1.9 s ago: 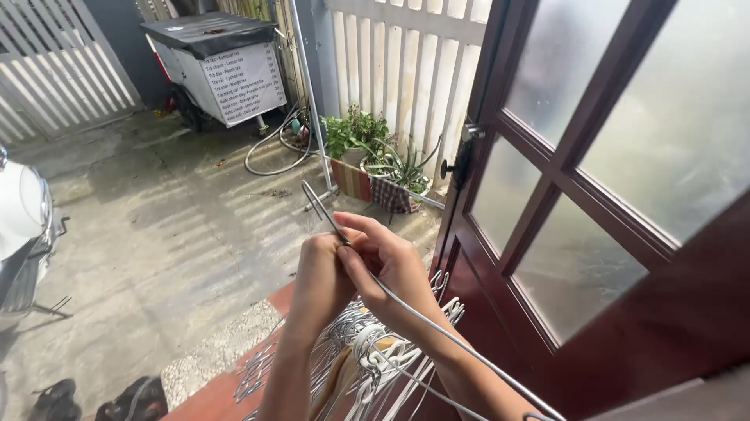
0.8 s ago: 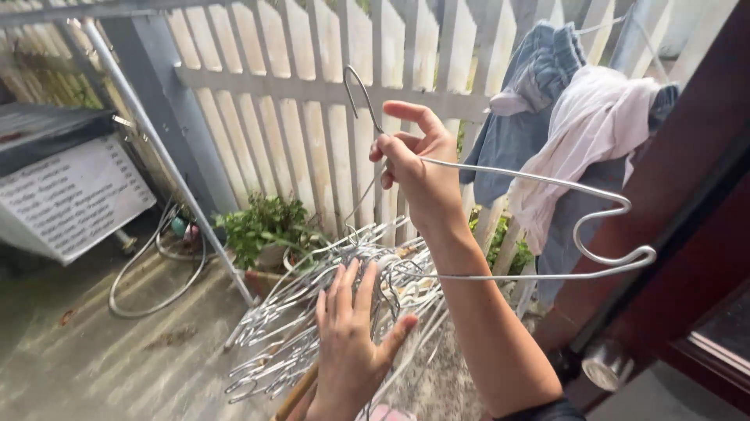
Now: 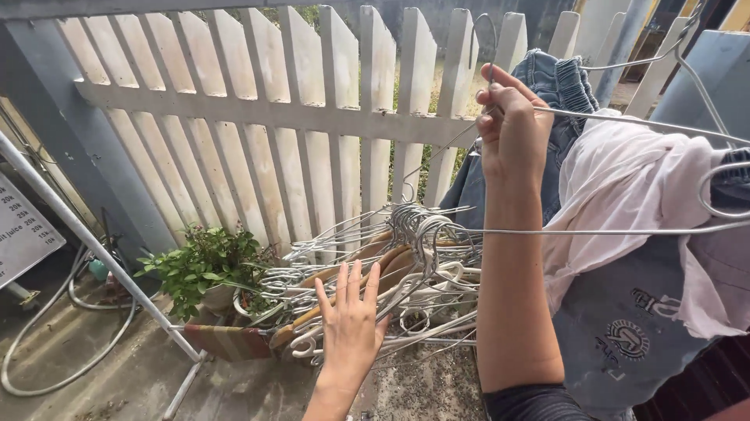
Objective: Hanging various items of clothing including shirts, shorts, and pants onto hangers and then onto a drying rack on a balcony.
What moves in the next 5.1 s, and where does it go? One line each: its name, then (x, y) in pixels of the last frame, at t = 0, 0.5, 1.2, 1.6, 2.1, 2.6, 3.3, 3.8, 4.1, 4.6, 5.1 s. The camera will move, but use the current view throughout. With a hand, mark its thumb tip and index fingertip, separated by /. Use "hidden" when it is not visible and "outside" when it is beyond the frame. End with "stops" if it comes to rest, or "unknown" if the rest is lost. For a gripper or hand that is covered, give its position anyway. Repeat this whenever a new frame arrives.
bunch of wire and wooden hangers: (393, 281) (436, 258) (474, 211) (475, 240) (468, 250) stops
silver wire hanger: hidden hidden hidden hidden hidden hidden (458, 355) outside outside outside outside
left hand: (386, 320)/(375, 264) (412, 317)/(414, 259) (427, 232)/(449, 195) (432, 268)/(448, 228) (436, 281)/(435, 235) (430, 277)/(437, 269) (405, 348)/(410, 337) (382, 388)/(401, 397) outside outside outside
right hand: (492, 87)/(484, 70) (544, 74)/(542, 41) outside (582, 75)/(592, 65) (545, 236)/(540, 229) (519, 240)/(511, 234) unknown

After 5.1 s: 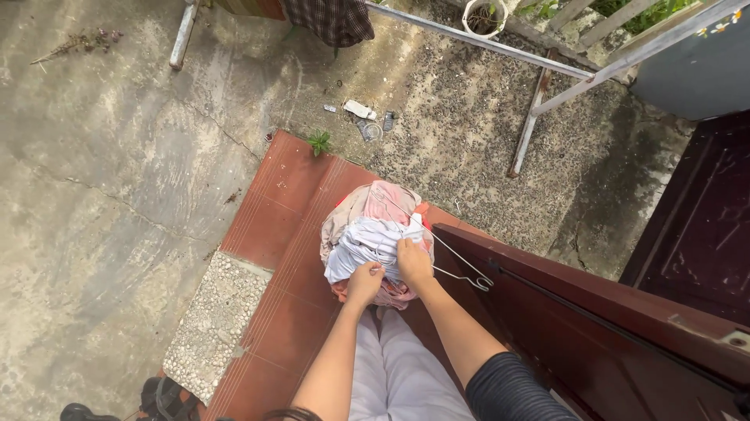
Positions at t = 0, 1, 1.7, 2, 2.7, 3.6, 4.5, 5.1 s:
silver wire hanger: (445, 255) (449, 278) (287, 280) (280, 246) outside outside outside outside
white printed T-shirt: (373, 246) (274, 291) (229, 363) (141, 419) outside outside outside outside
left hand: (385, 271)/(383, 268) (252, 305)/(278, 267) (126, 417)/(162, 330) outside outside outside outside outside
right hand: (403, 261)/(401, 247) (430, 300)/(412, 307) (269, 312)/(269, 299) (235, 246)/(244, 239) outside outside outside outside

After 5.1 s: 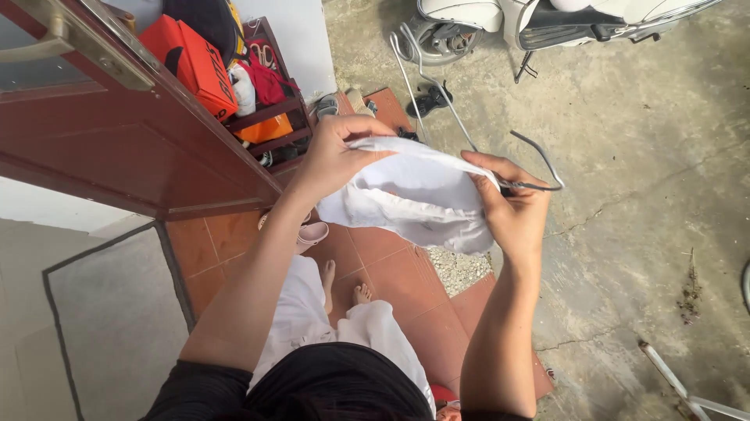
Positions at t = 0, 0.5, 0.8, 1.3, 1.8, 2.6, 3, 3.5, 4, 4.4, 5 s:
silver wire hanger: (475, 164) (511, 126) (642, 70) (430, 20) (440, 14) (372, 16) outside outside (258, 13) (358, 49) (739, 296)
white printed T-shirt: (410, 196) (430, 161) (397, 116) (331, 44) (381, 46) (357, 63) (334, 42) (237, 42) (254, 70) (318, 80) (662, 312)
left hand: (397, 150)/(397, 137) (445, 92)/(446, 85) (449, 36)/(400, 46) outside outside (314, 3)/(318, 15) outside outside (205, 19)/(205, 12) (308, 34)/(305, 10) (693, 222)/(726, 197)
right hand: (466, 164)/(466, 154) (491, 132)/(499, 125) (730, 84)/(731, 26) (484, 4)/(462, 35) (462, 8)/(458, 22) (358, 8)/(379, 30) outside/(349, 0) outside (339, 15)/(352, 22) (436, 90)/(447, 91) outside

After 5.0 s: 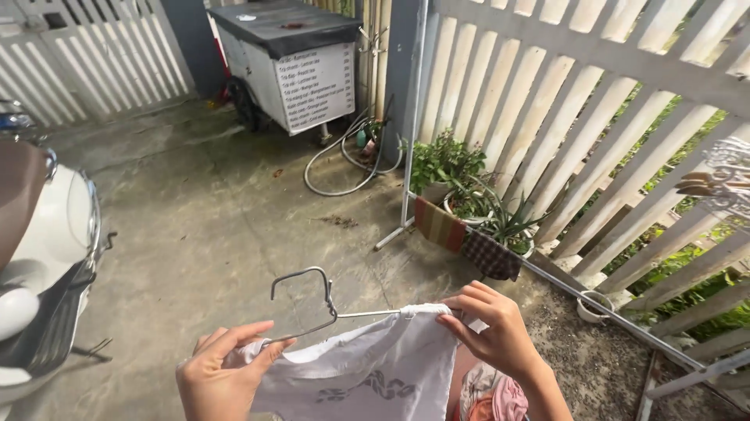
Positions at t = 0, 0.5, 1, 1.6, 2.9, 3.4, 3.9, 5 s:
silver wire hanger: (340, 327) (401, 182) (446, 131) (482, 57) hidden hidden hidden hidden
white printed T-shirt: (357, 374) (401, 222) (438, 168) (469, 96) hidden hidden hidden hidden
pink T-shirt: (507, 398) (507, 398) (507, 398) (507, 398) (507, 398) (507, 398) (507, 398) outside
left hand: (287, 341)/(268, 326) (366, 185)/(359, 174) (416, 142)/(407, 124) (468, 108)/(457, 93) (509, 50)/(507, 37) (524, 137)/(530, 137) (537, 249)/(541, 253) (515, 404)/(515, 404)
right hand: (435, 321)/(439, 312) (479, 204)/(481, 210) (496, 157)/(496, 160) (516, 75)/(516, 79) unknown

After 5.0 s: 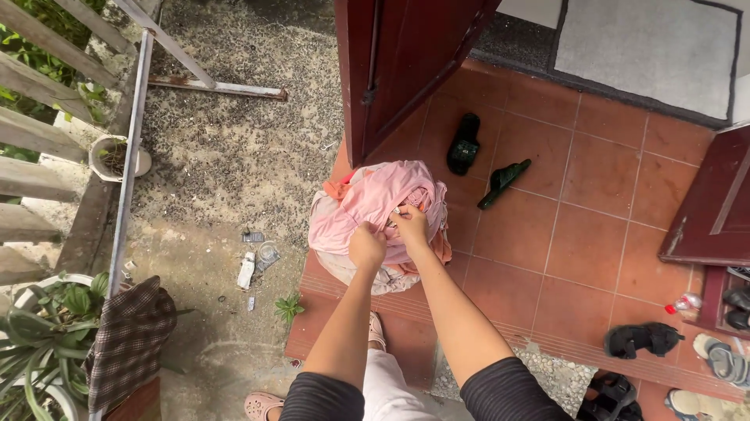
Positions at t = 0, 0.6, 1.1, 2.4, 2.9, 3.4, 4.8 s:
pink T-shirt: (387, 205) (404, 210) (309, 286) outside outside hidden hidden
left hand: (381, 233)/(376, 231) (373, 233)/(373, 231) (206, 296)/(184, 307) outside unknown
right hand: (391, 213)/(395, 210) (433, 223)/(437, 224) (403, 277)/(394, 260) unknown

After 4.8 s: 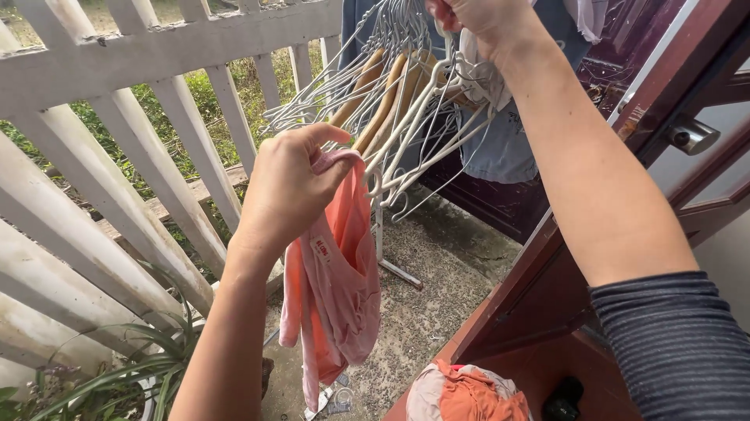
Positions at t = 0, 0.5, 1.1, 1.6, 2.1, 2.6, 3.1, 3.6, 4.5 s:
pink T-shirt: (334, 269) (318, 309) (293, 343) outside outside outside outside outside outside
silver wire hanger: hidden (370, 190) (322, 289) (216, 382) outside (187, 325) outside (90, 382) (131, 311)
left hand: (352, 158)/(352, 139) (316, 194)/(313, 201) (292, 242)/(294, 239) (172, 315)/(164, 335) outside outside outside outside outside

